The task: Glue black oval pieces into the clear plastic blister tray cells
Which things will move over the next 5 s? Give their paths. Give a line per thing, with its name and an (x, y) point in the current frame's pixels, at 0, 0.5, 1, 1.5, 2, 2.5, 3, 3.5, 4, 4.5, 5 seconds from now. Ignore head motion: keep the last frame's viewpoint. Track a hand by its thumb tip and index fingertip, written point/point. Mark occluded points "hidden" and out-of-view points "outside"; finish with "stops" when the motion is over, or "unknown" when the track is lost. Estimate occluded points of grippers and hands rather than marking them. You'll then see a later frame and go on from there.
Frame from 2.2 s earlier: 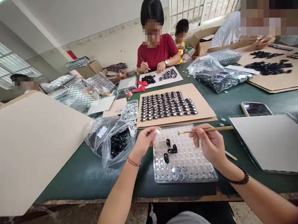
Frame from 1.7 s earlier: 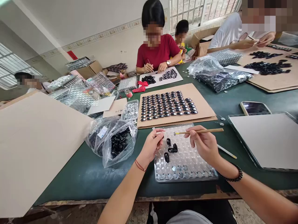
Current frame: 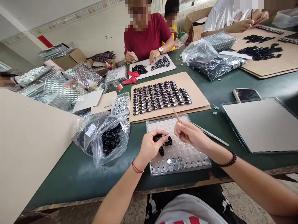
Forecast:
wooden applicator stick with yellow tip: (179, 121) (176, 125) (177, 127) (177, 124) (189, 80) (183, 83) (193, 132) (183, 136) (177, 133) (185, 122) (195, 115)
black oval piece: (159, 136) (165, 137) (166, 136) (168, 134) (183, 87) (180, 87) hidden hidden hidden hidden hidden
black oval piece: hidden hidden hidden hidden (150, 133) (148, 135) (156, 134) (154, 135) (156, 134) (152, 132) (131, 118)
left hand: (168, 138)/(169, 135) (172, 140)/(172, 132) (170, 138)/(171, 133) (167, 135)/(167, 134) (156, 135)/(153, 126) (149, 125)/(156, 128) (157, 126)/(161, 132) (164, 132)/(164, 135) (163, 132)/(164, 136) (160, 128)/(160, 126) (135, 112)/(138, 114)
right hand: (177, 124)/(180, 132) (171, 132)/(168, 134) (171, 135)/(168, 133) (169, 135)/(169, 134) (184, 87)/(183, 86) (182, 85)/(180, 86) (186, 132)/(184, 140) (174, 137)/(173, 139) (170, 133)/(170, 135) (179, 123)/(174, 128) (191, 114)/(182, 120)

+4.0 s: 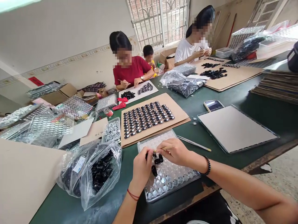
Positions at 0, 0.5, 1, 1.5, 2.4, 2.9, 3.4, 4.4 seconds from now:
wooden applicator stick with yellow tip: (164, 149) (168, 138) (173, 131) (171, 137) (168, 152) (167, 144) (165, 139) (163, 128)
black oval piece: (147, 154) (143, 153) (123, 143) (153, 153) (154, 155) (153, 157) (155, 151) hidden
left hand: (153, 151)/(155, 155) (150, 148)/(150, 145) (126, 137)/(129, 138) (160, 152)/(159, 150) (160, 155)/(160, 150) (161, 155)/(160, 153) (157, 150)/(158, 147) (143, 149)/(139, 148)
right hand: (158, 151)/(159, 152) (162, 140)/(160, 145) (170, 130)/(165, 137) (165, 139)/(162, 143) (162, 153)/(161, 156) (160, 148)/(161, 153) (161, 139)/(164, 147) (160, 132)/(158, 132)

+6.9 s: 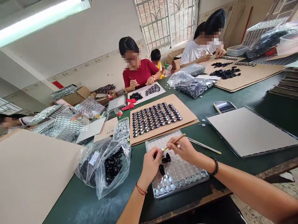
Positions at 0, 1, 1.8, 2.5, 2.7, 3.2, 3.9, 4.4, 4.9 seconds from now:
wooden applicator stick with yellow tip: (174, 142) (173, 143) (176, 139) (181, 135) (183, 136) (183, 136) (176, 151) (173, 155) (175, 139)
black oval piece: (155, 156) (153, 152) (154, 152) (154, 152) (154, 152) (148, 150) (162, 152) (162, 152) (159, 152)
left hand: (162, 150)/(162, 158) (160, 148)/(159, 155) (162, 148)/(162, 145) (162, 148)/(162, 146) (161, 149)/(162, 147) (150, 144)/(152, 147) (166, 155)/(165, 149) (163, 153)/(166, 149) (162, 150)/(164, 151)
right hand: (167, 144)/(169, 149) (167, 146)/(167, 148) (170, 141)/(170, 144) (174, 136)/(174, 141) (176, 136)/(175, 140) (176, 137)/(175, 140) (169, 152)/(168, 155) (168, 156)/(168, 158) (171, 139)/(173, 148)

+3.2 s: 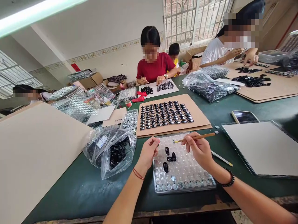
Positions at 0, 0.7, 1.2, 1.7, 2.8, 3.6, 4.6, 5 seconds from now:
wooden applicator stick with yellow tip: (196, 138) (185, 151) (181, 155) (186, 139) (184, 98) (201, 135) (193, 138) (191, 136)
black oval piece: (155, 144) (168, 149) (169, 149) (166, 149) (183, 102) hidden hidden hidden
black oval piece: hidden hidden hidden (170, 160) hidden (162, 150) (159, 147) (162, 144)
black oval piece: (166, 167) (166, 167) (166, 167) (166, 167) hidden (164, 161) (155, 155) (156, 155)
left hand: (159, 139)/(159, 143) (173, 153)/(172, 147) (170, 151)/(173, 147) (170, 147)/(171, 148) (176, 160)/(174, 155) (170, 147)/(170, 146) (162, 143)/(160, 137) (165, 145)/(163, 139)
right hand: (188, 138)/(186, 140) (178, 151)/(176, 153) (176, 154)/(175, 156) (181, 138)/(181, 148) (182, 102)/(183, 102) (193, 135)/(190, 144) (182, 138)/(179, 144) (182, 135)/(179, 136)

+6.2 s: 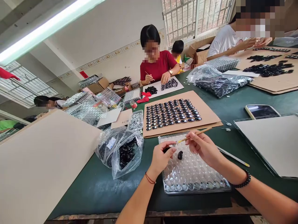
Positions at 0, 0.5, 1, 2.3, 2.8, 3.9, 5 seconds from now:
wooden applicator stick with yellow tip: (195, 134) (197, 139) (190, 150) (199, 143) (198, 146) (194, 147) (187, 137)
black oval piece: (167, 149) (158, 140) hidden (166, 144) (174, 148) (175, 150) (179, 147)
left hand: (174, 146)/(174, 142) (163, 137)/(164, 133) (175, 146)/(176, 142) (172, 142)/(173, 141) (181, 150)/(179, 147) (182, 151)/(182, 148) (178, 148)/(177, 142)
right hand: (191, 134)/(187, 138) (187, 140)/(185, 142) (182, 149)/(180, 150) (188, 141)/(188, 144) (186, 146)/(186, 148) (183, 146)/(186, 151) (181, 145)/(176, 143)

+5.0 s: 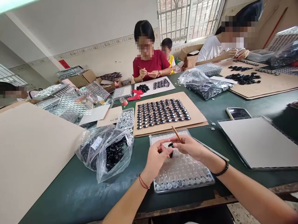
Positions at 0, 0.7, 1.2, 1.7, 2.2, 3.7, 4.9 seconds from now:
wooden applicator stick with yellow tip: (178, 136) (181, 93) (180, 95) (180, 98) (175, 101) (222, 172) (190, 147)
black oval piece: (170, 146) (179, 98) (180, 99) (179, 99) hidden hidden hidden
black oval piece: hidden (156, 141) (159, 142) (159, 144) (157, 143) (160, 145) (163, 152)
left hand: (170, 146)/(169, 141) (158, 141)/(158, 138) (160, 141)/(162, 142) (160, 142)/(162, 143) (159, 141)/(160, 142) (167, 143)/(166, 146) (169, 151)/(170, 154)
right hand: (173, 144)/(168, 142) (179, 98)/(178, 98) (178, 98)/(179, 98) (180, 98)/(179, 99) (175, 104)/(169, 103) (215, 174)/(217, 181) (180, 152)/(177, 149)

